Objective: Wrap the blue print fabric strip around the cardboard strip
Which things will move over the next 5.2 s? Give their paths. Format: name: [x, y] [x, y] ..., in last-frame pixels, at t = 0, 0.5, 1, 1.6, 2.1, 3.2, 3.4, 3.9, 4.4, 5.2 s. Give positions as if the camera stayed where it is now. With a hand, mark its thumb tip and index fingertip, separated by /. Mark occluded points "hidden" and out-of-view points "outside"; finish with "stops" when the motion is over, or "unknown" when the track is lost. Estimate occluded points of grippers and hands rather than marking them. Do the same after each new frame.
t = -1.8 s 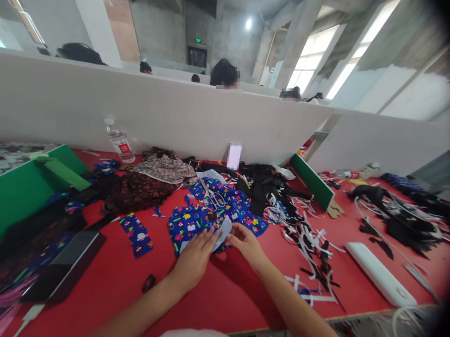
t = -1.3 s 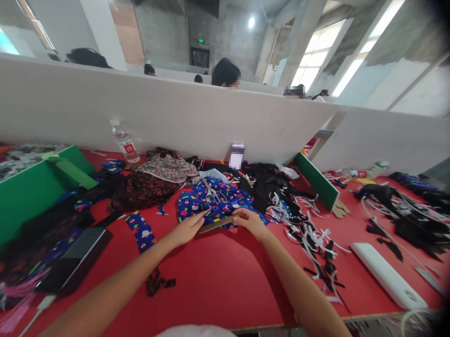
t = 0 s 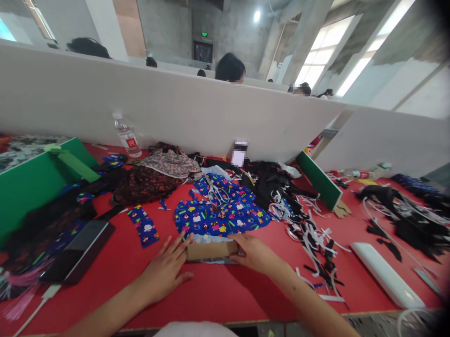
blue print fabric strip with pale back: [212, 245] [208, 254] [207, 250] [212, 251] stops
left hand: [190, 273]/[196, 247] [185, 270]/[190, 246] [180, 254]/[183, 248] [174, 238]/[173, 241] [196, 256]/[201, 241] [204, 264]/[211, 248] [207, 263]/[214, 250] [208, 258]/[214, 246] [208, 257]/[214, 246] [203, 260]/[212, 246]
right hand: [233, 261]/[228, 243] [228, 255]/[227, 249] [230, 257]/[225, 244] [233, 257]/[226, 245] [230, 259]/[227, 245] [230, 246]/[224, 237] [236, 230]/[229, 226] [221, 262]/[219, 249] stops

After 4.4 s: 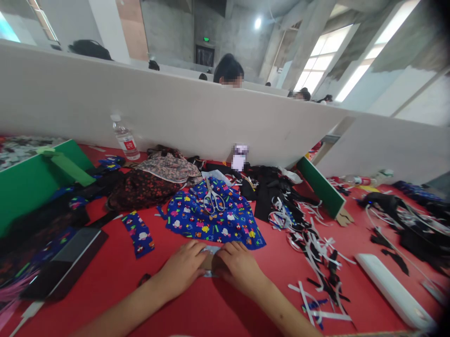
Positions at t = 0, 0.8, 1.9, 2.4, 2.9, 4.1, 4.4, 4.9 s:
left hand: [206, 269]/[213, 257] [201, 271]/[210, 256] [192, 265]/[198, 252] [198, 263]/[200, 266] [192, 266]/[199, 247] [192, 259]/[195, 262] [192, 254]/[194, 260] [190, 253]/[194, 255]
right hand: [219, 272]/[219, 261] [220, 272]/[219, 261] [218, 268]/[218, 257] [243, 253]/[240, 246] [230, 269]/[229, 258] [220, 249]/[220, 241] [238, 205]/[237, 208] [239, 197]/[239, 193]

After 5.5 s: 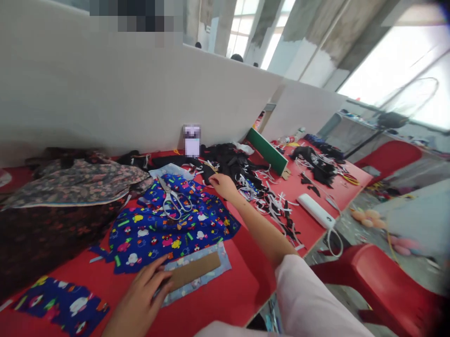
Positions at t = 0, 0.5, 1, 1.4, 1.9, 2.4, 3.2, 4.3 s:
thin white tape roll: hidden hidden hidden [193, 168] [203, 187] [172, 238] [156, 236] [164, 235]
short white paper scrap: hidden hidden hidden hidden [210, 171] [202, 240] [223, 208] [223, 208]
left hand: [169, 281]/[173, 276] [168, 283]/[171, 276] [168, 280]/[173, 277] [168, 282]/[175, 277] [170, 281]/[176, 276] [176, 254]/[180, 254] [160, 252]/[163, 252] [167, 252]/[171, 254]
right hand: [211, 181]/[208, 182] [236, 198]/[233, 196] [204, 178]/[198, 179] [202, 171]/[200, 170] [212, 187]/[208, 190] [191, 232]/[189, 238] [193, 164]/[194, 159] unknown

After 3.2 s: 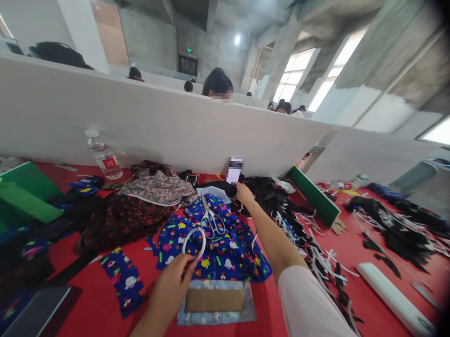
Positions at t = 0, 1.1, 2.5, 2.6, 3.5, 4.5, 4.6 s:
thin white tape roll: [194, 245] [199, 248] [233, 284] [234, 287] [243, 333] [231, 319] [235, 326]
left hand: [195, 262]/[196, 264] [199, 266]/[201, 270] [209, 279]/[208, 278] [216, 295]/[218, 285] [222, 325]/[223, 318] [223, 334]/outside outside

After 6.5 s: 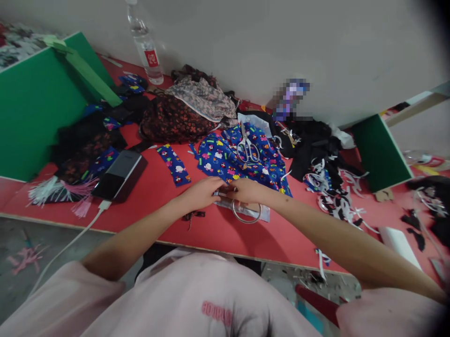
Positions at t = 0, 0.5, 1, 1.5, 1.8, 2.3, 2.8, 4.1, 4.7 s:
thin white tape roll: [247, 210] [246, 210] [247, 211] [245, 212] [246, 213] [245, 212] [245, 212] [273, 219] [272, 220]
left hand: [220, 197]/[227, 192] [220, 198]/[223, 194] [216, 196]/[225, 194] [217, 195]/[225, 195] [217, 194]/[225, 194] [220, 194]/[224, 197] [220, 194]/[222, 199] stops
right hand: [227, 194]/[229, 200] [228, 195]/[231, 202] [228, 197]/[231, 203] [226, 198]/[231, 205] [224, 198]/[232, 205] [226, 198]/[233, 206] [227, 198]/[233, 207] [268, 213]/[273, 220] [264, 211]/[267, 213]

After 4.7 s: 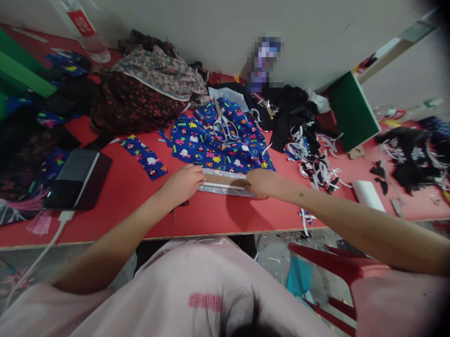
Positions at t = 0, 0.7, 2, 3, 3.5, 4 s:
brown cardboard strip: [226, 182] [232, 182] [238, 180] [245, 186] [228, 194] [211, 203]
blue print fabric strip with pale back: [226, 183] [226, 183] [236, 183] [259, 189] stops
thin white tape roll: [257, 195] [260, 193] [260, 181] [265, 188] [282, 188] hidden
left hand: [203, 181]/[204, 186] [216, 184]/[211, 181] [248, 187]/[246, 185] [251, 196]/[252, 199] [244, 186]/[245, 188] [246, 188]/[243, 183]
right hand: [248, 188]/[252, 189] [251, 189]/[252, 189] [261, 184]/[259, 181] [262, 194]/[258, 187] [282, 196]/[278, 194] [274, 191]/[274, 185]

